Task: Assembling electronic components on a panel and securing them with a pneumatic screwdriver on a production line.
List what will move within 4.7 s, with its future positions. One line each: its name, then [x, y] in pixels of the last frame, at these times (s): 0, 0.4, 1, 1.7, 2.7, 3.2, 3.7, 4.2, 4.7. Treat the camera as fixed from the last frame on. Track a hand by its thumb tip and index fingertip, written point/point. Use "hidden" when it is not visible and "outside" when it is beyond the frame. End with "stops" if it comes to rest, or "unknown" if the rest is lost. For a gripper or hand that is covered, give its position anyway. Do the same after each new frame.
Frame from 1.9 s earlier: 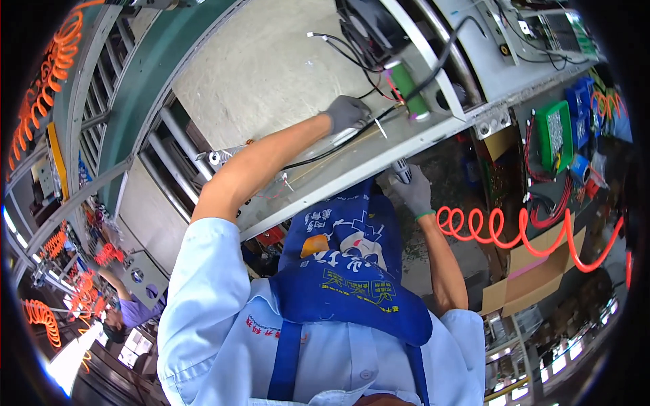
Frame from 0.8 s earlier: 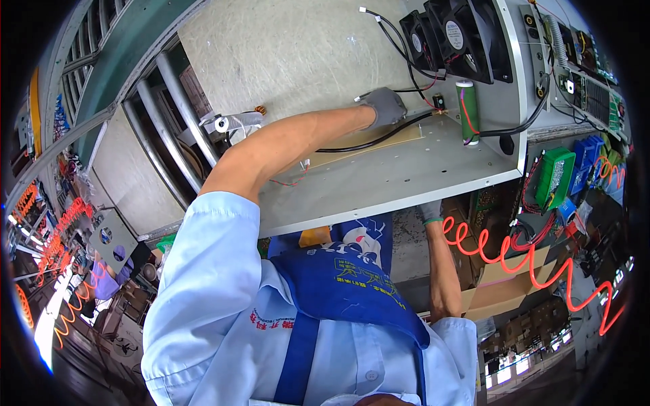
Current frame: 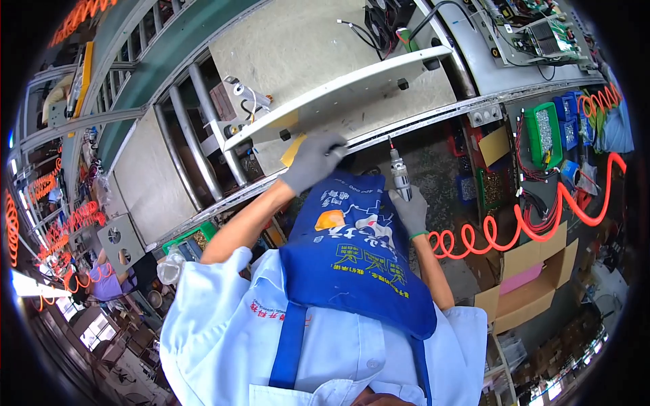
silver pneumatic screwdriver: [400, 176] [403, 191] [377, 191] [393, 196] [388, 186] [338, 164] [336, 160] [349, 187] hidden
left hand: [342, 149]/[344, 141] [326, 137]/[322, 134] [351, 153]/[355, 151] [375, 156]/[375, 158] [363, 122]/[363, 120] [277, 153]/[283, 149] [293, 82]/[293, 87] [323, 124]/[316, 126] [321, 137]/[320, 132]
right hand: [392, 193]/[403, 192] [395, 212]/[406, 210] [374, 215]/[386, 207] [387, 217]/[399, 213] [376, 202]/[387, 201] [333, 181]/[347, 180] [331, 177]/[345, 177] [335, 186]/[342, 184] [341, 190]/[347, 184]

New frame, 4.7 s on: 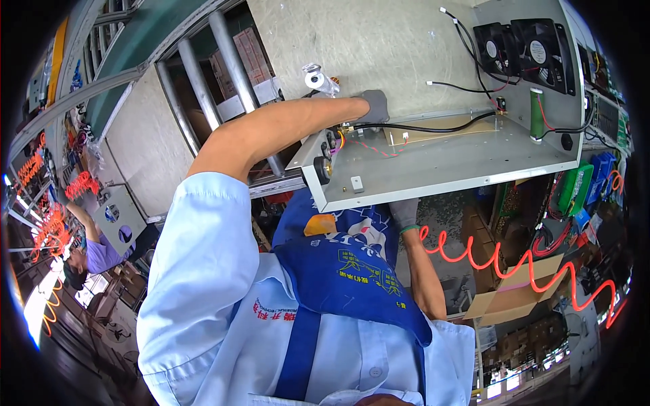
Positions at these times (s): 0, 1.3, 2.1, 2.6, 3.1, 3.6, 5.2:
silver pneumatic screwdriver: hidden hidden hidden hidden [400, 179] [431, 197] [437, 215]
left hand: [375, 128]/[372, 119] [369, 127]/[369, 121] [377, 125]/[370, 119] [382, 121]/[370, 120] [417, 88]/[412, 72] [385, 142]/[386, 139] [423, 170]/[426, 169]
right hand: [386, 189]/[392, 182] [373, 191]/[378, 184] [386, 189]/[392, 180] [384, 186]/[392, 176] [391, 197]/[402, 194] [421, 215]/[430, 212] [431, 237]/[438, 228]

